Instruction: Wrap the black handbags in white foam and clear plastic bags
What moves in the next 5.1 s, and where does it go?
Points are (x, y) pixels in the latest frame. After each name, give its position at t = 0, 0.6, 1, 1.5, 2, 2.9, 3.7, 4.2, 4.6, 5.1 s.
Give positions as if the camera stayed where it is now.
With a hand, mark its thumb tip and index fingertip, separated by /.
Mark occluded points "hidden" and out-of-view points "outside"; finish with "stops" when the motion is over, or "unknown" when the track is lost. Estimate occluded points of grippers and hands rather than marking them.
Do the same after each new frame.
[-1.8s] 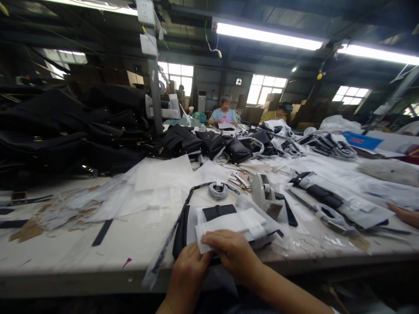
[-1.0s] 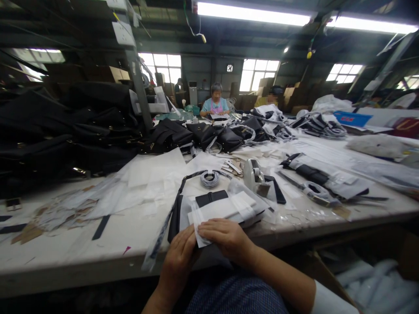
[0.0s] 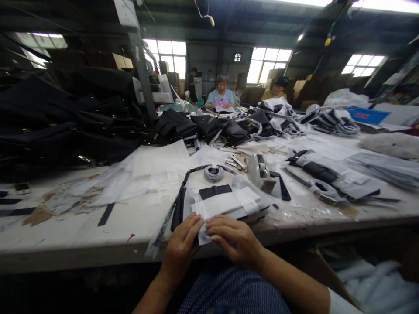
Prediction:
translucent white wrapping strip: hidden (213, 244) (208, 262) (209, 258) stops
left hand: (200, 237)/(203, 221) (199, 230)/(202, 215) (202, 228)/(205, 213) (201, 229)/(202, 214) (192, 229)/(204, 211) (191, 227)/(205, 213) (192, 230)/(200, 218) (199, 231)/(203, 219) (197, 227)/(203, 216) (197, 227)/(204, 216)
right hand: (212, 243)/(204, 233) (223, 256)/(224, 245) (205, 277)/(207, 278) (219, 240)/(212, 227) (199, 175)/(197, 178) (193, 183)/(190, 185) (207, 251)/(200, 245) (206, 223)/(204, 219) (206, 222)/(204, 219) (208, 220)/(205, 219)

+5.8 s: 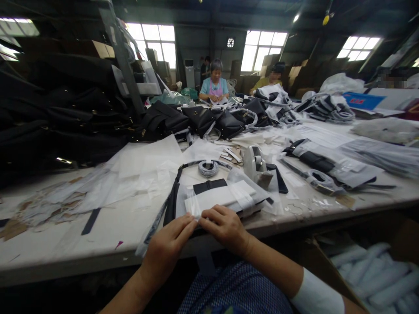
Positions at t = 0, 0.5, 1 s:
translucent white wrapping strip: (204, 260) (205, 258) (207, 276)
left hand: (188, 231)/(197, 221) (187, 237)/(199, 227) (188, 250)/(199, 228)
right hand: (203, 224)/(198, 221) (213, 259)/(213, 243) (205, 271)/(205, 247)

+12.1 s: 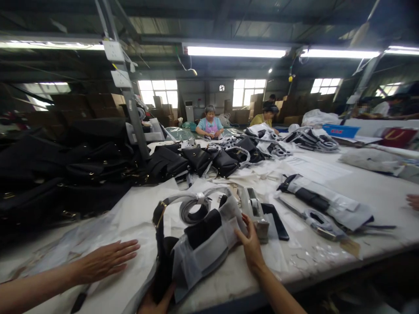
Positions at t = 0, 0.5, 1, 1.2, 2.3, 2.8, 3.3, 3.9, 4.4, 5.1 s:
black handbag wrapped in white foam: (200, 246) (202, 253) (202, 252) (208, 252) (210, 233) stops
left hand: (168, 275)/(159, 264) (170, 282)/(163, 267) (144, 296)/(142, 269) (169, 272)/(175, 254) (6, 276)/(0, 277) outside outside/(9, 277) (110, 312)/outside (150, 313)/(156, 303) (186, 241)/(193, 239)
right hand: (237, 228)/(242, 214) (238, 246)/(240, 225) (240, 249)/(236, 229) (230, 251)/(231, 232) unknown

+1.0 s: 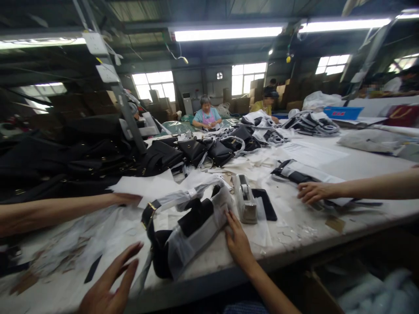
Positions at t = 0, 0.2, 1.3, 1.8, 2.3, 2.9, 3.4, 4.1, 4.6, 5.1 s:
black handbag wrapped in white foam: (194, 233) (198, 232) (200, 216) (200, 216) (200, 216) (200, 216) (200, 216) (200, 216) (197, 218) (199, 214)
brown paper hang tag with string: hidden hidden (24, 285) outside (20, 298) (128, 292) (139, 304) hidden hidden hidden
left hand: (140, 268)/(139, 248) (161, 248)/(168, 235) (29, 259)/(25, 260) outside (8, 256)/(25, 255) (103, 274)/(123, 284) (138, 276)/(146, 270) (173, 222)/(180, 220) (190, 220)/(198, 215) (182, 225)/(187, 221)
right hand: (230, 230)/(226, 212) (221, 232)/(222, 215) unknown

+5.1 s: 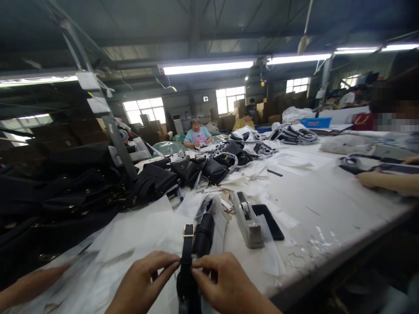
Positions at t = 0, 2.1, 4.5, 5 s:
black handbag wrapped in white foam: (200, 246) (206, 243) (204, 237) (196, 253)
left hand: (181, 266)/(186, 259) (169, 281)/(170, 264) (194, 209)/(187, 204) (182, 203)/(179, 186)
right hand: (194, 272)/(189, 280) (197, 265)/(189, 264) (209, 247)/(202, 243) (198, 195)/(185, 206)

